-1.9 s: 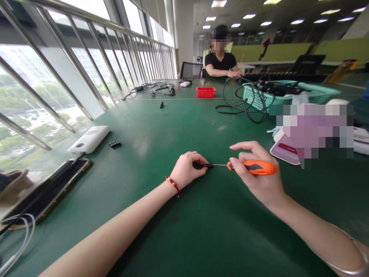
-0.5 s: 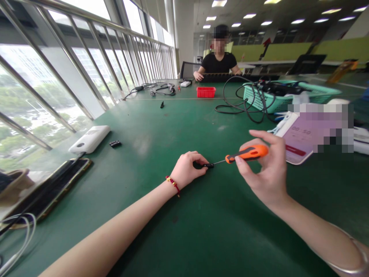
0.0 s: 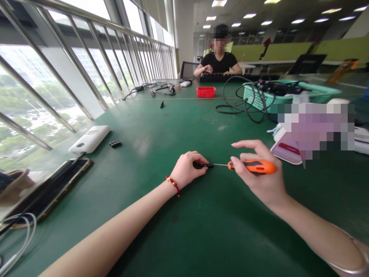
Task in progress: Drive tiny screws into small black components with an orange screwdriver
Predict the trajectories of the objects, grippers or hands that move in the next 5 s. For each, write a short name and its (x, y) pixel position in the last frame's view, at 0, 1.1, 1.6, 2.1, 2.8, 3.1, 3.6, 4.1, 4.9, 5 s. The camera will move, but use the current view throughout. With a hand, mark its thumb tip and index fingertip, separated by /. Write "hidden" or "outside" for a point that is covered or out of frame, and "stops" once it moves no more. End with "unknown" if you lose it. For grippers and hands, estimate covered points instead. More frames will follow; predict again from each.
orange and black screwdriver: (248, 166) (235, 150) (239, 155) (246, 156) (236, 159) (235, 159) (235, 161) (238, 171) (238, 174) (237, 169)
right hand: (232, 160)/(235, 150) (233, 156)/(232, 150) (236, 156)/(242, 149) (238, 157)/(244, 152) (231, 161)/(235, 156) (231, 162)/(235, 156) (230, 163)/(234, 157) (227, 168)/(236, 144) (225, 171)/(225, 162) (226, 170)/(229, 153)

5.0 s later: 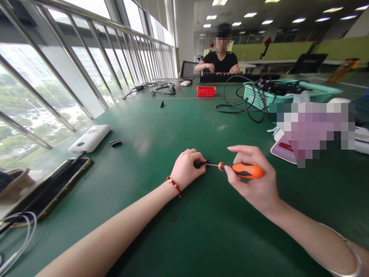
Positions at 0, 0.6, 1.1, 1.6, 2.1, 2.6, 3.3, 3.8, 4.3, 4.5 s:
orange and black screwdriver: (237, 168) (236, 167) (235, 164) (237, 168) (238, 172) (238, 174) (234, 163) (235, 164) (251, 150) (223, 158)
right hand: (225, 169)/(229, 152) (225, 169)/(231, 148) (226, 167)/(231, 151) (226, 168)/(230, 152) (226, 167)/(228, 156) (224, 169)/(225, 163) (226, 169)/(231, 150) (225, 168)/(229, 151) (237, 153)/(233, 149) (217, 163)/(214, 159)

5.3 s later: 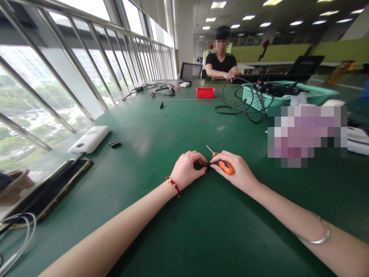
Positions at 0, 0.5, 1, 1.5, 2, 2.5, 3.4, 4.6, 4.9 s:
small black component: (204, 165) (207, 162) (205, 163) (204, 161) (202, 160) (153, 159) (123, 161) (208, 164) (207, 164)
left hand: (205, 169)/(207, 167) (205, 165)/(206, 162) (205, 167)/(205, 167) (203, 166)/(204, 166) (200, 165)/(201, 164) (153, 164)/(152, 163) (123, 162)/(118, 163) (210, 169)/(210, 167) (209, 168)/(209, 167)
right hand: (213, 167)/(211, 165) (214, 167)/(212, 164) (217, 163)/(215, 161) (218, 161)/(216, 162) (218, 162)/(216, 163) (218, 163)/(215, 164) (217, 165)/(214, 165) (215, 167)/(212, 164) (216, 168)/(214, 166)

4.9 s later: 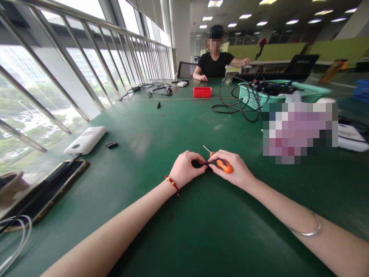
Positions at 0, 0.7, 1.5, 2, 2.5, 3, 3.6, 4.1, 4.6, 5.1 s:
orange and black screwdriver: (217, 160) (216, 161) (229, 155) (237, 165) (233, 167) (228, 157) (231, 173) stops
right hand: (212, 166)/(210, 164) (211, 167)/(208, 165) (221, 158)/(219, 152) (225, 162)/(232, 167) (222, 165)/(227, 169) (222, 166)/(228, 147) (219, 170)/(228, 144) (218, 173)/(227, 150) (220, 171)/(221, 163) (218, 172)/(219, 163)

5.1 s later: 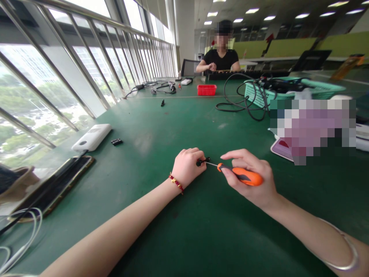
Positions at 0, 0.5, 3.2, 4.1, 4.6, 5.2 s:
orange and black screwdriver: (235, 172) (226, 172) (254, 168) (246, 160) stops
right hand: (223, 171)/(224, 162) (220, 178)/(225, 155) (262, 189)/(272, 181) (240, 154)/(244, 160) (241, 154)/(244, 159) (238, 155)/(242, 161)

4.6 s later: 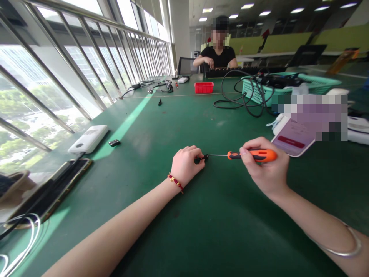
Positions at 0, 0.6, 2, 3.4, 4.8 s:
orange and black screwdriver: (246, 156) (244, 157) (241, 159) (243, 163) (243, 162)
right hand: (241, 150)/(244, 156) (238, 152)/(242, 157) (231, 156)/(234, 147) (229, 160)/(232, 149) (229, 158)/(232, 151)

